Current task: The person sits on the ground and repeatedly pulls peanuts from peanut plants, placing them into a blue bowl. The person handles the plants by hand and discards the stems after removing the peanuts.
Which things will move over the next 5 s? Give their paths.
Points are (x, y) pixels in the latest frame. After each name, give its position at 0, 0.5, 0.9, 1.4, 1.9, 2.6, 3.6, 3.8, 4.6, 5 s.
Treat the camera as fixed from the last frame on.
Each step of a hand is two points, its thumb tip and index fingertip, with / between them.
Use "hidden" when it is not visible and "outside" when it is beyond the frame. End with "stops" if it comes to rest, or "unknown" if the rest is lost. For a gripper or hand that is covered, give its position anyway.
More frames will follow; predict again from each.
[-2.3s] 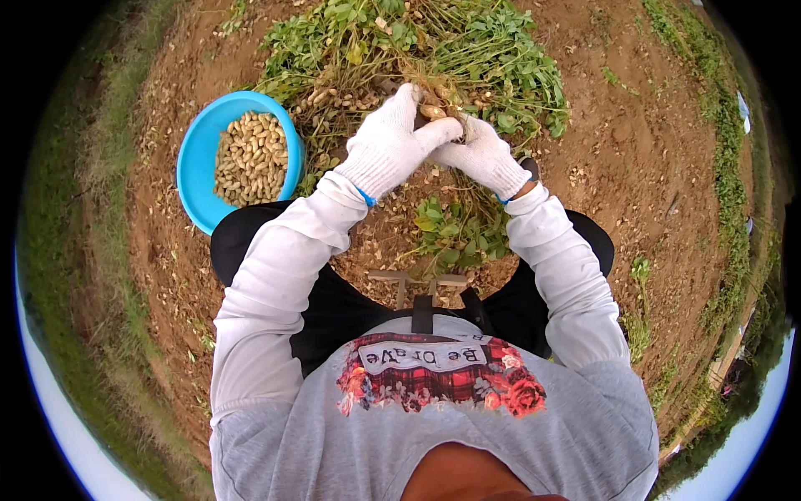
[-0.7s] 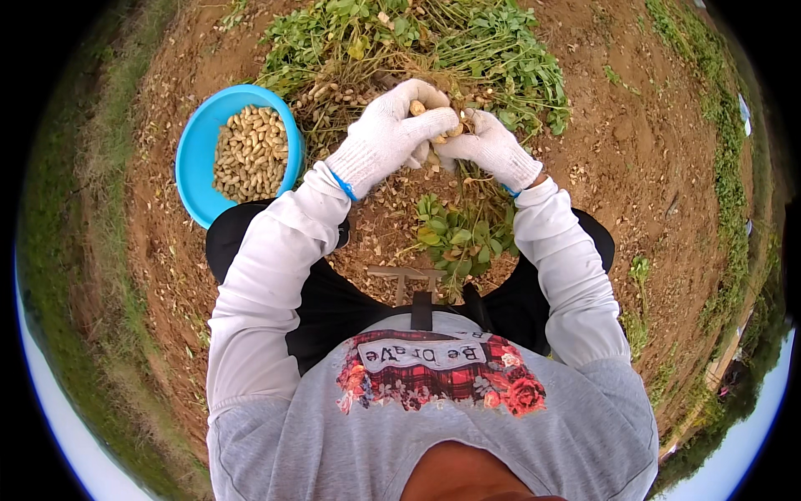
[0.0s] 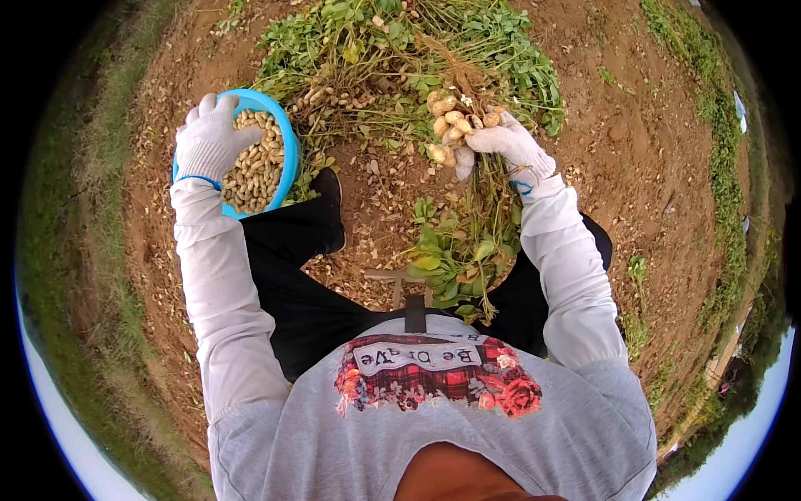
leafy peanut plant: (482, 200) (468, 199) (475, 202) (479, 196) (469, 197) (466, 200) (477, 217) (480, 210) (457, 198) (474, 196)
left hand: (256, 111)/(241, 100) (449, 136)/(425, 107) (426, 119)/(416, 104) (439, 114)/(441, 95) (454, 136)/(443, 102) (447, 127)/(442, 112) (412, 150)/(414, 133) (287, 114)/(282, 102) (440, 145)/(420, 128) (358, 120)/(336, 123)
right hand: (471, 138)/(456, 128) (454, 155)/(438, 144) (446, 153)/(429, 139) (472, 135)/(455, 123) (448, 125)/(431, 116) (458, 124)/(431, 119) (450, 151)/(431, 149) (465, 132)/(430, 132) (445, 119)/(435, 115) (463, 134)/(453, 140)

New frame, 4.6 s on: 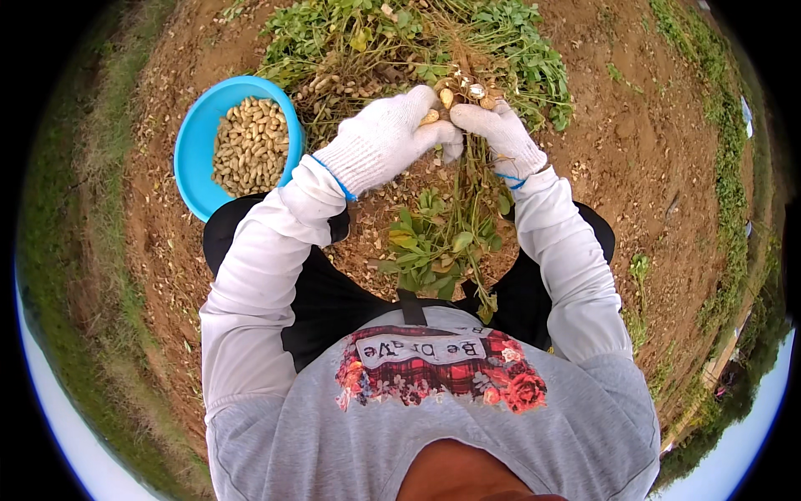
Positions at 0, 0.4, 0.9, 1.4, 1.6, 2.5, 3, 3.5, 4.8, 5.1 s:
leafy peanut plant: (466, 190) (484, 189) (471, 179) (480, 182) (468, 177) (468, 176) (467, 188) (486, 194) (502, 196) (474, 180)
left hand: (450, 135)/(429, 118) (365, 109)/(341, 111) (449, 117)/(431, 105) (271, 100)/(255, 88) (406, 103)/(378, 92) (421, 112)/(403, 95) (431, 97)/(421, 77) (394, 77)/(408, 80) (278, 105)/(264, 109) (364, 111)/(334, 94)
right hand: (455, 109)/(445, 104) (474, 125)/(464, 131) (446, 132)/(448, 135) (446, 117)/(456, 132) (431, 119)/(440, 111) (441, 123)/(444, 130) (452, 111)/(435, 112) (536, 90)/(507, 134) (554, 105)/(514, 138) (519, 99)/(459, 116)

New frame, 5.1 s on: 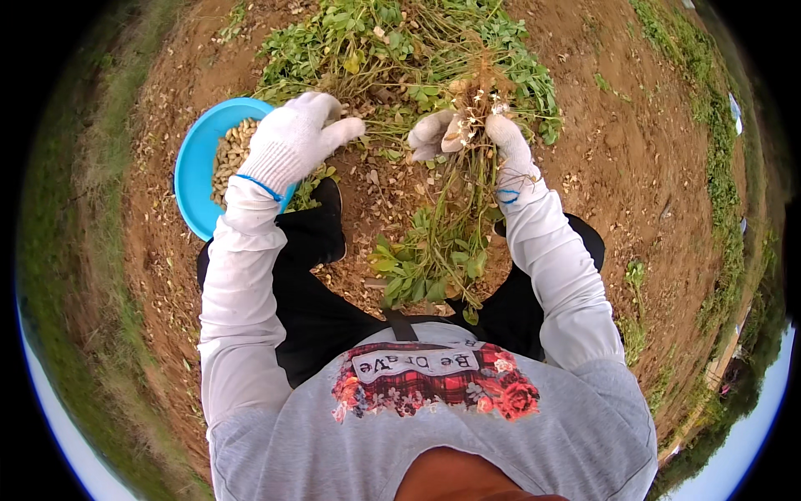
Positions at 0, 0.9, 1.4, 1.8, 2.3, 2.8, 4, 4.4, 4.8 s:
leafy peanut plant: (463, 198) (472, 186) (479, 197) (480, 205) (483, 205) (473, 192) (639, 188) (629, 282) (620, 319)
peanut plant with long roots: hidden hidden hidden hidden hidden hidden hidden (337, 83) (350, 70)
left hand: (358, 134)/(329, 118) (447, 123)/(421, 103) (458, 127)/(454, 111) (454, 105)/(456, 97) (434, 96)/(435, 94) (478, 125)/(459, 113) (301, 108)/(283, 95) (339, 107)/(323, 103) (358, 95)/(321, 72)
right hand: (504, 119)/(448, 137) (456, 120)/(456, 93) (452, 141)/(438, 139) (481, 114)/(463, 149) (506, 116)/(478, 154) (502, 93)/(467, 91) (672, 195)/(684, 187) (594, 215)/(605, 196) (508, 242)/(513, 218)

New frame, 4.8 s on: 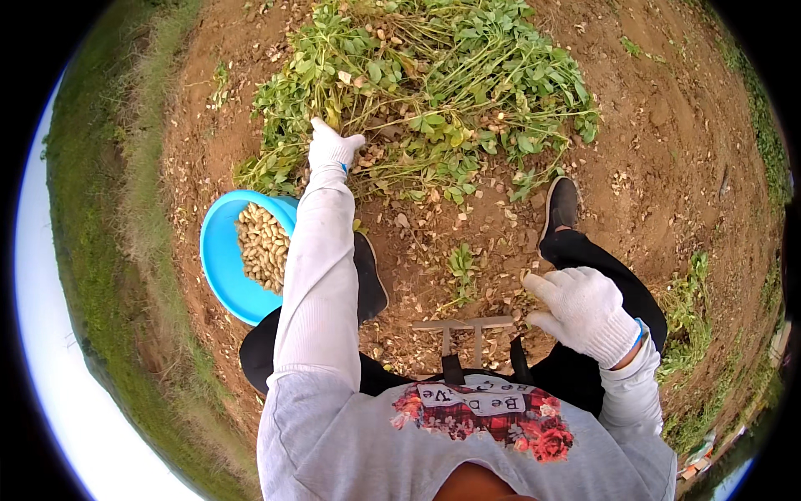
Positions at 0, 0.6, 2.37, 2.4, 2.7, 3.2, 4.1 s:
peanut plant with long roots: (344, 113) (408, 151) (434, 291) (432, 291) (453, 312) (439, 300) (445, 290)
left hand: (361, 139)/(316, 122) (418, 194)/(404, 193) (426, 291)/(424, 269) (425, 290)/(424, 270) (445, 309)/(451, 285) (437, 283)/(443, 269) (474, 282)/(440, 266)
right hand: (533, 316)/(539, 287) (541, 297)/(545, 270) (441, 378)/(458, 325) (449, 384)/(469, 335) (486, 315)/(519, 250) (435, 353)/(475, 289) (478, 298)/(481, 267)

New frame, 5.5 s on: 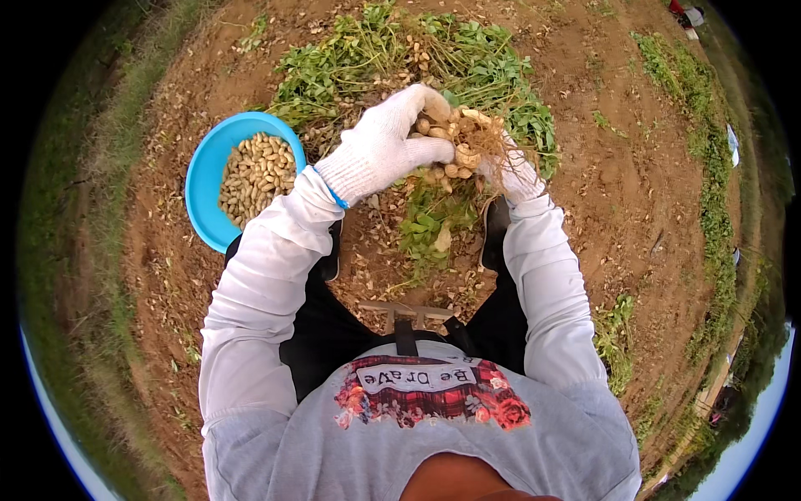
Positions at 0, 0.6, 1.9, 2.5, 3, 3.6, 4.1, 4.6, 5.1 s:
peanut plant with long roots: (451, 175) (436, 184) (426, 210) (432, 212) (424, 212) (430, 208) (427, 220) (412, 233) (411, 243)
left hand: (448, 151)/(436, 119) (423, 141)/(412, 125) (403, 179)/(429, 141) (400, 165)/(408, 150) (365, 182)/(375, 150) (417, 176)/(429, 158) (406, 196)/(409, 179) (384, 222)/(378, 210) (385, 248)/(380, 237)
right hand: (458, 140)/(444, 113) (430, 149)/(418, 125) (423, 204)/(407, 174) (429, 205)/(427, 175) (428, 204)/(420, 177) (425, 196)/(420, 165) (425, 209)/(409, 183) (412, 225)/(393, 211) (421, 243)/(394, 224)

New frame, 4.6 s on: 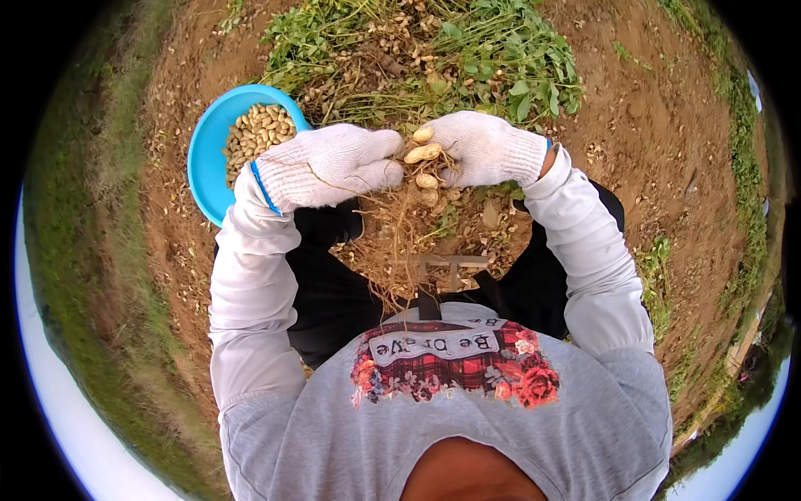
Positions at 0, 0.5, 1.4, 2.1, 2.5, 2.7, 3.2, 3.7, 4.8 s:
peanut plant with long roots: (432, 182) (432, 193) (436, 181) (458, 143) (456, 133) (462, 137) (460, 133) (461, 152) (467, 141)
left hand: (396, 174)/(389, 161) (402, 202)/(395, 191) (374, 167)/(363, 160) (443, 163)/(453, 106) (436, 137)/(444, 110) (445, 150)/(446, 122) (442, 129)/(450, 111) (370, 85)/(374, 80) (453, 95)/(437, 69)
right hand: (430, 173)/(408, 159) (443, 192)/(411, 174) (455, 174)/(435, 154) (464, 148)/(458, 129) (463, 146)/(465, 126) (467, 144)/(471, 131) (463, 136)/(455, 115) (473, 135)/(450, 98) (447, 89)/(455, 67)

